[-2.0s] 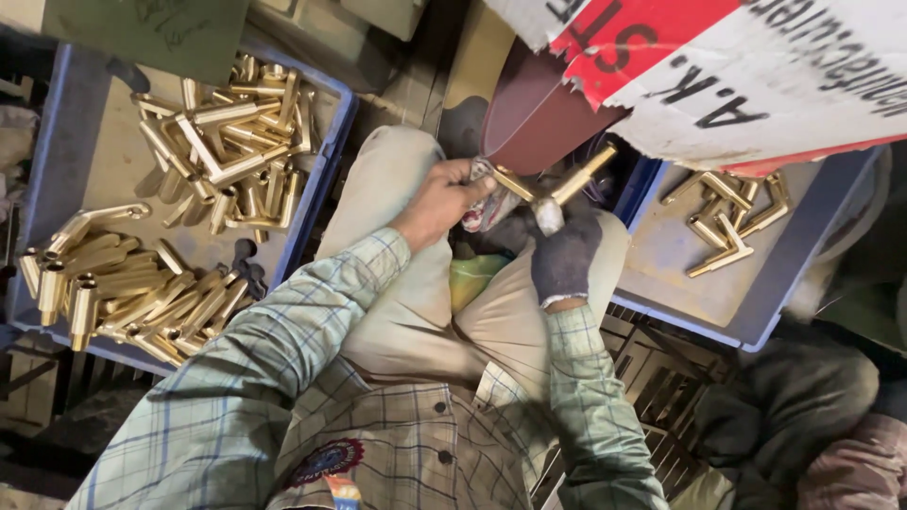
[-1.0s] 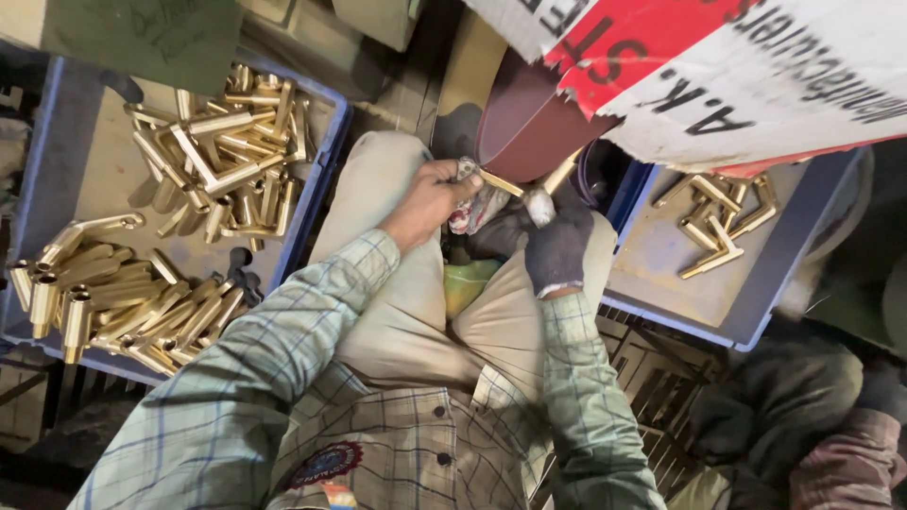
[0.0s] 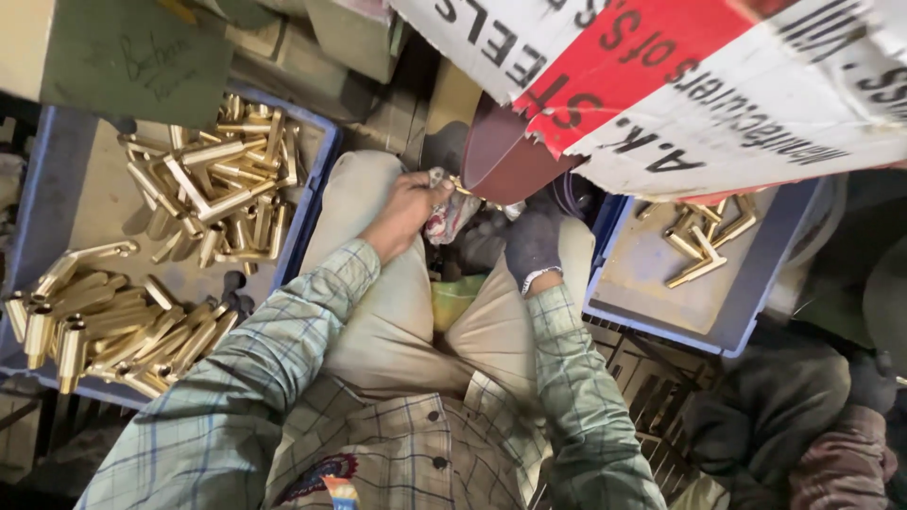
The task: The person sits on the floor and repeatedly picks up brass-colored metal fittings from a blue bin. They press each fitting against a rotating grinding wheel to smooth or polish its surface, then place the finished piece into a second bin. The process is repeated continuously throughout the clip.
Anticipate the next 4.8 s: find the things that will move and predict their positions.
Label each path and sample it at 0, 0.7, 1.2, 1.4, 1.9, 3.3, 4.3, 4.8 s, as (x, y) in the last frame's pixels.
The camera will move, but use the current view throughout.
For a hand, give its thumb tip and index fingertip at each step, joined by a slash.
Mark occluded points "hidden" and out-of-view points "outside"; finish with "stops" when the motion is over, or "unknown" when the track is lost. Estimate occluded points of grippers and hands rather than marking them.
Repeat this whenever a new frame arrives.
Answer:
L-shaped brass fitting: (475, 194) (481, 192) (524, 269) (525, 323) (528, 334) (474, 254) (493, 209) (489, 194)
crumpled patterned rag: (449, 215) (447, 208) (460, 257) (467, 293) (462, 302) (466, 225) (462, 222) (465, 213)
left hand: (452, 182)/(457, 186) (448, 175)/(452, 181) (460, 243)/(481, 236) (460, 288)/(484, 267) (456, 319)/(481, 270) (474, 203)/(486, 213) (468, 183)/(481, 185) (465, 173)/(474, 179)
right hand: (495, 224)/(501, 217) (503, 207)/(501, 192) (532, 287)/(561, 256) (517, 349)/(555, 315) (530, 360)/(573, 316) (490, 265)/(479, 256) (502, 212)/(501, 196) (473, 214)/(488, 202)

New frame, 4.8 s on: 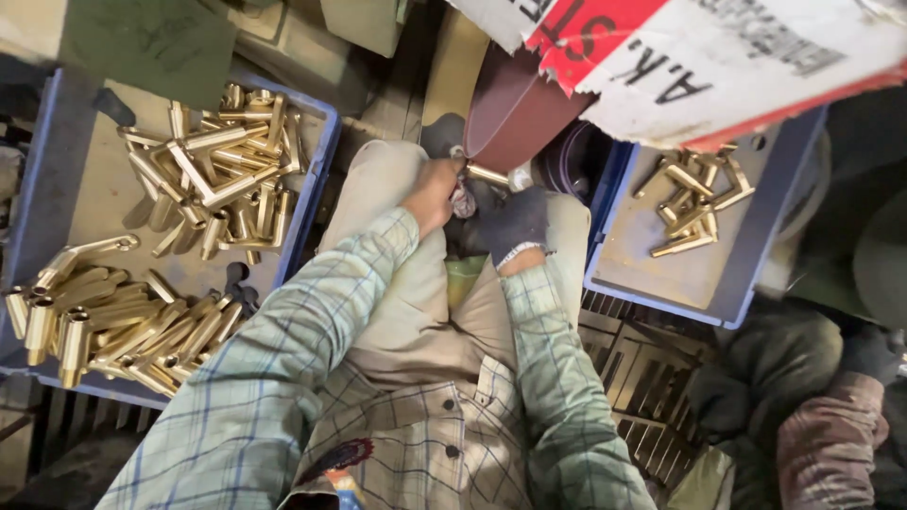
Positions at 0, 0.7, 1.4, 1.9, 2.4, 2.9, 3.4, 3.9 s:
L-shaped brass fitting: (486, 174) (488, 297) (484, 242) (497, 210) (495, 180) (497, 180) (466, 296) (453, 299)
crumpled patterned rag: (462, 197) (464, 243) (464, 208) (460, 210) (466, 203) (469, 202) (449, 251) (434, 257)
left hand: (462, 156)/(470, 162) (473, 235)/(490, 230) (475, 196)/(487, 203) (472, 175)/(482, 182) (465, 166)/(480, 164) (466, 165)/(472, 167) (457, 239)/(475, 232) (438, 244)/(453, 240)
right hand: (471, 191)/(486, 180) (513, 308)/(506, 275) (511, 257)/(498, 238) (542, 211)/(517, 203) (498, 186)/(505, 170) (519, 172)/(498, 165) (515, 296)/(504, 267) (526, 297)/(491, 268)

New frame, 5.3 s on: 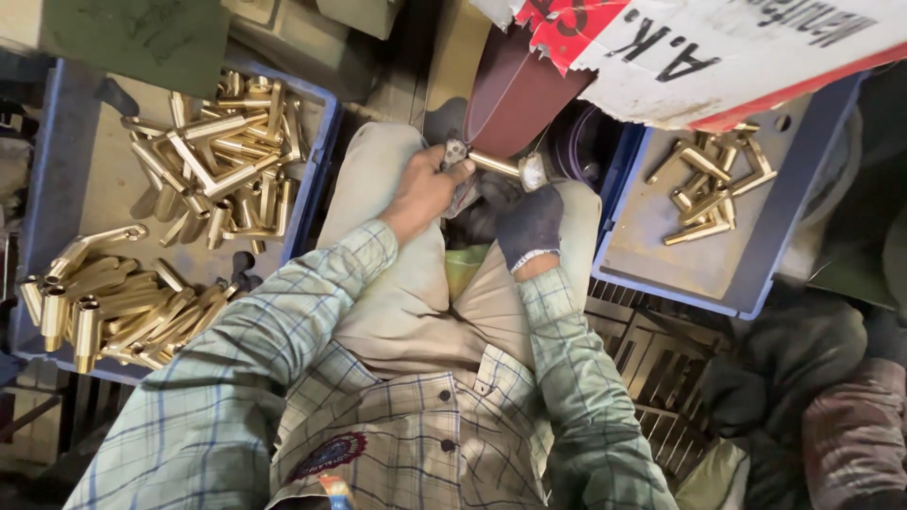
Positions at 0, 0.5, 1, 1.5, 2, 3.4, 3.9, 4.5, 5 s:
L-shaped brass fitting: (492, 164) (482, 235) (450, 268) (298, 181) (186, 183) stops
L-shaped brass fitting: hidden hidden hidden hidden hidden (674, 222) (759, 284) (534, 354) (500, 289)
crumpled patterned rag: (459, 177) (421, 235) (405, 252) (282, 234) (349, 191) (394, 173) (390, 187) (466, 320) (426, 270)
left hand: (471, 162)/(472, 162) (428, 212)/(437, 214) (430, 279)/(434, 248) (257, 197)/(273, 203) (335, 172)/(345, 164) (387, 157)/(397, 147) (386, 166)/(400, 161) (475, 287)/(488, 297) (433, 283)/(444, 255)
right hand: (504, 165)/(502, 165) (522, 253)/(508, 238) (449, 316)/(474, 279) (479, 253)/(468, 235) (496, 239)/(479, 226) (670, 231)/(684, 226) (742, 301)/(746, 277) (527, 356)/(543, 316) (517, 292)/(527, 263)

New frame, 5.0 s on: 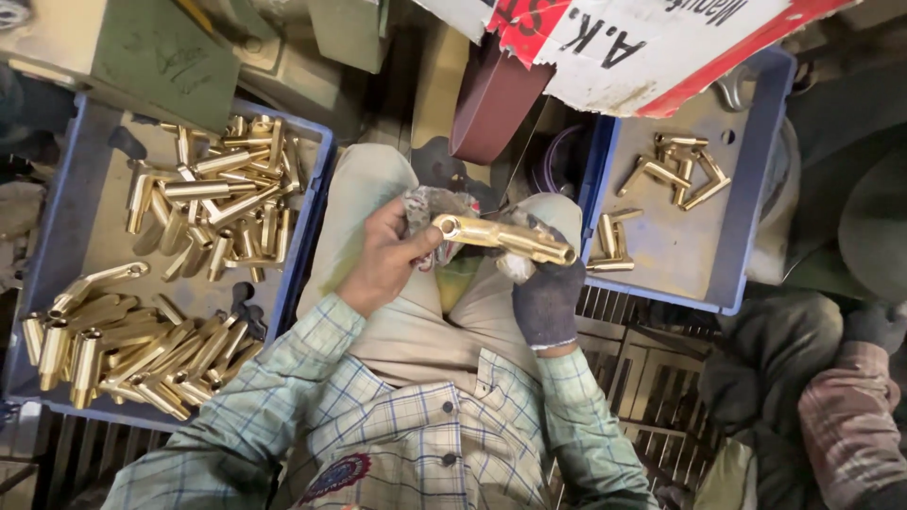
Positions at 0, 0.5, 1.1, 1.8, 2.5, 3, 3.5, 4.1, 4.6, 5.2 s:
L-shaped brass fitting: (503, 237) (499, 171) (476, 151) (467, 154) (515, 208) (518, 184) (508, 169) (512, 160) stops
crumpled patterned rag: (434, 220) (434, 173) (428, 149) (426, 155) (440, 199) (455, 185) (456, 174) stops
left hand: (441, 229)/(450, 206) (450, 184)/(449, 167) (437, 141)/(437, 138) (429, 134)/(431, 138) (437, 215)/(454, 172) (460, 183)/(471, 173) (456, 159)/(465, 161) (462, 155)/(468, 151) stops
right hand: (518, 242)/(526, 216) (504, 183)/(505, 163) (495, 156)/(501, 138) (488, 162)/(483, 146) (500, 222)/(527, 195) (514, 195)/(521, 183) (503, 206)/(513, 181) (506, 174)/(516, 153) stops

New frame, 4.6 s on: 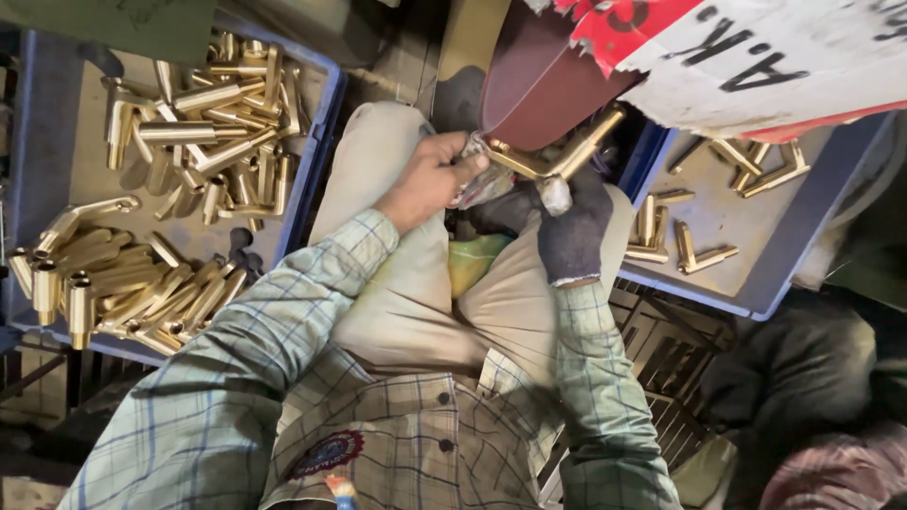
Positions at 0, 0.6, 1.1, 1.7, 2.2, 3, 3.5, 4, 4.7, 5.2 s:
L-shaped brass fitting: (547, 170) (549, 171) (513, 153) (500, 160) (481, 152) (498, 318) (503, 298) (503, 271) (489, 222) (503, 209)
crumpled patterned rag: (483, 174) (481, 173) (467, 164) (458, 170) (450, 170) (464, 275) (453, 258) (491, 231) (481, 193) (471, 191)
left hand: (486, 158)/(495, 157) (485, 159)/(494, 154) (473, 144)/(481, 148) (462, 150)/(471, 153) (453, 140)/(460, 148) (504, 319)/(494, 253) (459, 262)/(479, 232) (489, 236)/(511, 212) (489, 174)/(500, 185) (490, 155)/(502, 163)
right hand: (543, 185)/(552, 165) (545, 186)/(555, 168) (538, 185)/(536, 161) (513, 177)/(519, 166) (519, 189)/(517, 181) (484, 335)/(533, 305) (494, 319)/(531, 287) (487, 285)/(509, 263) (481, 244)/(490, 232) (509, 214)/(509, 197)

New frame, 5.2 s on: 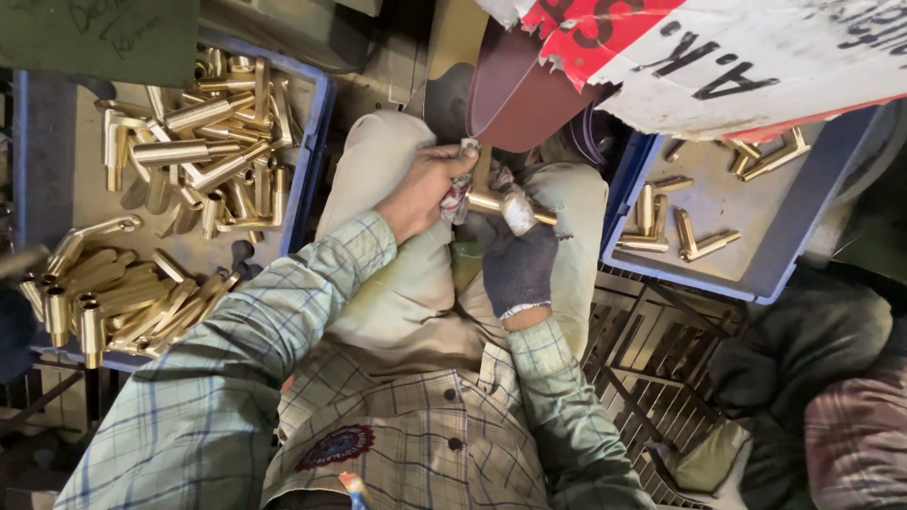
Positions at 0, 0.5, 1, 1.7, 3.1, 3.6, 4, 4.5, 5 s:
L-shaped brass fitting: (490, 203) (488, 166) (488, 148) (480, 302) (492, 175) (490, 159) (487, 153) (471, 300) (450, 297)
crumpled patterned rag: (458, 187) (458, 182) (465, 170) (457, 260) (459, 189) (463, 180) (463, 176) (446, 265) (425, 259)
left hand: (473, 150)/(487, 157) (463, 140)/(479, 141) (461, 132)/(471, 135) (465, 249)/(484, 242) (467, 143)/(480, 151) (460, 142)/(476, 137) (460, 132)/(469, 136) (457, 252)/(476, 245) (440, 265)/(456, 248)
right hand: (494, 207)/(494, 191) (502, 166)/(494, 155) (476, 170)/(493, 162) (526, 319)/(506, 288) (537, 173)/(513, 163) (478, 172)/(496, 152) (465, 175)/(484, 149) (530, 318)/(506, 286) (490, 334)/(477, 295)

